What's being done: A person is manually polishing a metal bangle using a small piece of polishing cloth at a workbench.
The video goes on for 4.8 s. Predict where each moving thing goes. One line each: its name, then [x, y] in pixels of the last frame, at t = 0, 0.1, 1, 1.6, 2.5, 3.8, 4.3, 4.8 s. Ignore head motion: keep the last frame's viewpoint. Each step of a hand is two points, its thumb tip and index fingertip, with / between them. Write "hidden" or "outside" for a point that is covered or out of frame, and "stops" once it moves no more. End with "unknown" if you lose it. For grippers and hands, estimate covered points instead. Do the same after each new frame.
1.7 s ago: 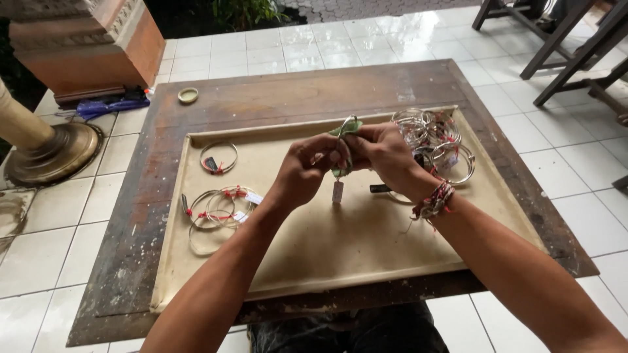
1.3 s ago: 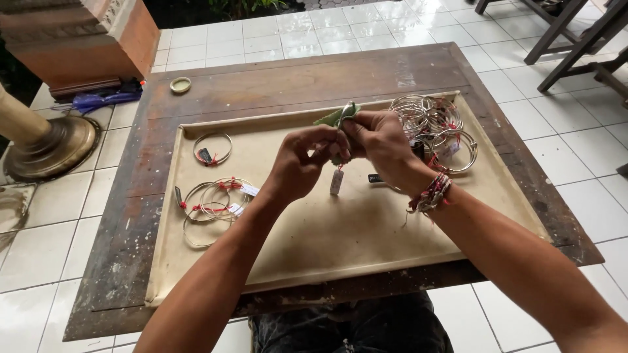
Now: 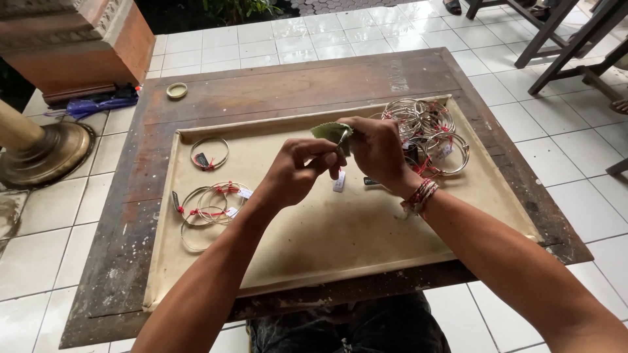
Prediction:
silver bangle with tag: [342, 145] [343, 141] [334, 164] [342, 149] [341, 145] [331, 155] [339, 149] [330, 133]
green polishing cloth: [333, 134] [333, 130] [320, 138] [340, 136] [331, 130] [320, 134] [332, 137] [338, 148]
left hand: [336, 157]/[345, 164] [336, 155]/[347, 161] [339, 152]/[335, 172] [339, 147]/[349, 147] [341, 150]/[350, 156] [337, 149]/[337, 166] [334, 153]/[342, 157] [310, 131]/[320, 133]
right hand: [346, 132]/[331, 127] [349, 131]/[336, 135] [333, 146]/[321, 137] [351, 136]/[338, 126] [346, 125]/[331, 122] [338, 141]/[325, 136] [343, 130]/[330, 131] [344, 136]/[341, 137]

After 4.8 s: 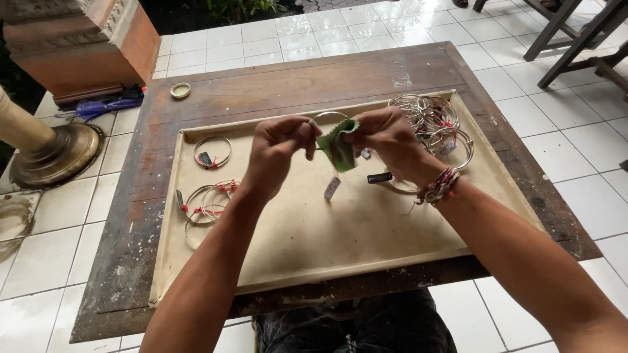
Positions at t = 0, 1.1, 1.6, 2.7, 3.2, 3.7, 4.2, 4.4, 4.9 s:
silver bangle with tag: [331, 129] [337, 143] [338, 159] [345, 141] [344, 132] [346, 139] [336, 137] [330, 139] [335, 146]
green polishing cloth: [339, 144] [348, 154] [333, 146] [340, 130] [338, 124] [343, 132] [339, 137] [340, 144] [349, 152]
left hand: [310, 127]/[320, 130] [321, 143]/[329, 149] [329, 146]/[337, 159] [340, 147]/[351, 155] [338, 144]/[349, 149] [340, 146]/[349, 158] [329, 144]/[339, 155] [313, 133]/[324, 144] [325, 143]/[335, 152]
right hand: [345, 133]/[342, 133] [348, 147]/[346, 152] [335, 142]/[336, 144] [350, 124]/[345, 123] [345, 126]/[340, 137] [351, 126]/[347, 127] [346, 131]/[341, 130] [344, 139]/[344, 143] [345, 144]/[346, 156]

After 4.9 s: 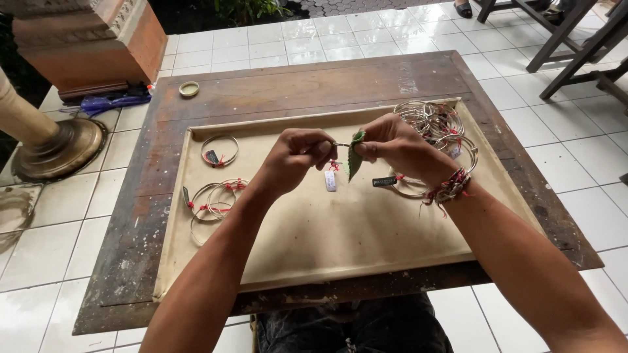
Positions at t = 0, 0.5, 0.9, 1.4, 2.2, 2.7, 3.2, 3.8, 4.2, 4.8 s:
silver bangle with tag: [341, 149] [340, 149] [350, 125] [346, 153] [351, 162] [344, 169] [343, 163] [345, 153] [343, 156] [350, 146]
green polishing cloth: [354, 155] [357, 151] [368, 141] [364, 150] [364, 169] [352, 179] [352, 170] [357, 167] [353, 172] [364, 153]
left hand: [331, 146]/[340, 155] [330, 140]/[342, 149] [335, 142]/[351, 137] [334, 154]/[337, 172] [342, 165]/[345, 177] [335, 172]/[345, 184] [338, 165]/[340, 174] [330, 154]/[335, 167] [331, 156]/[335, 168] [332, 144]/[344, 155]
right hand: [351, 148]/[352, 159] [357, 142]/[352, 149] [379, 125]/[369, 130] [365, 137]/[362, 148] [357, 165]/[354, 172] [346, 179]/[340, 184] [351, 167]/[343, 172] [359, 157]/[356, 162] [353, 167]/[346, 171] [369, 138]/[365, 148]

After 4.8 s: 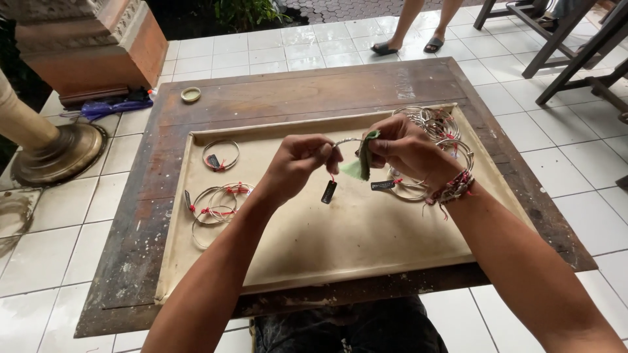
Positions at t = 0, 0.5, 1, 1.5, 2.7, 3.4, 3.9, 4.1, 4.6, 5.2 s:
silver bangle with tag: [348, 150] [344, 160] [347, 151] [345, 163] [348, 158] [345, 152] [347, 168] [347, 160] [353, 154] [350, 154]
green polishing cloth: [362, 157] [355, 165] [362, 158] [356, 171] [359, 162] [360, 163] [353, 180] [356, 166] [369, 155] [365, 158]
left hand: [331, 148]/[342, 159] [338, 156]/[343, 167] [338, 153]/[345, 166] [337, 163]/[342, 174] [339, 162]/[339, 175] [337, 152]/[339, 164] [342, 176]/[348, 184] [343, 164]/[347, 173] [339, 161]/[348, 168] [345, 161]/[351, 170]
right hand: [367, 143]/[363, 152] [357, 155]/[355, 164] [366, 143]/[365, 154] [356, 162]/[351, 167] [360, 155]/[357, 161] [363, 157]/[361, 159] [348, 173]/[341, 178] [358, 158]/[353, 163] [367, 146]/[366, 155] [361, 147]/[358, 156]

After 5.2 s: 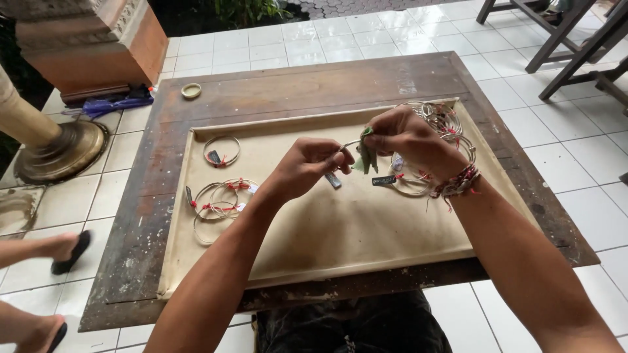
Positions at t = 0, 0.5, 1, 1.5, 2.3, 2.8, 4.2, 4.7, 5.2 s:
silver bangle with tag: [351, 149] [351, 152] [349, 156] [346, 136] [341, 146] [347, 141] [344, 138] [343, 153] [343, 146]
green polishing cloth: [366, 153] [365, 155] [360, 163] [364, 140] [346, 138] [340, 127] [344, 128] [339, 138] [338, 132]
left hand: [346, 157]/[352, 166] [343, 156]/[354, 165] [342, 160]/[351, 169] [330, 135]/[343, 149] [334, 143]/[342, 159] [346, 143]/[356, 151] [339, 142]/[349, 155] [337, 145]/[343, 157] [346, 145]/[350, 154]
right hand: [362, 143]/[359, 151] [356, 150]/[352, 158] [353, 159]/[351, 167] [362, 129]/[354, 132] [353, 129]/[347, 126] [354, 127]/[348, 127] [354, 121]/[350, 117] [347, 131]/[336, 128] [349, 129]/[342, 125]

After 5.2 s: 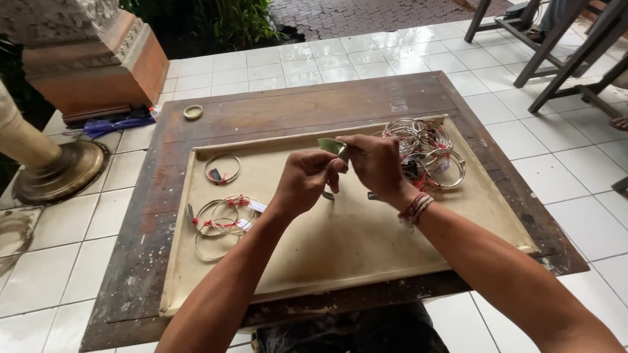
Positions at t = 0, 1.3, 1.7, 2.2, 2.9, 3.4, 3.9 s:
silver bangle with tag: [339, 161] [339, 156] [338, 165] [337, 169] [335, 174] [348, 156] [336, 174]
right hand: [344, 145]/[336, 142] [347, 146]/[347, 144] [343, 149]/[335, 145] [336, 151]/[327, 149] [334, 157]/[332, 150] [342, 145]/[340, 145] [343, 156]/[334, 154]

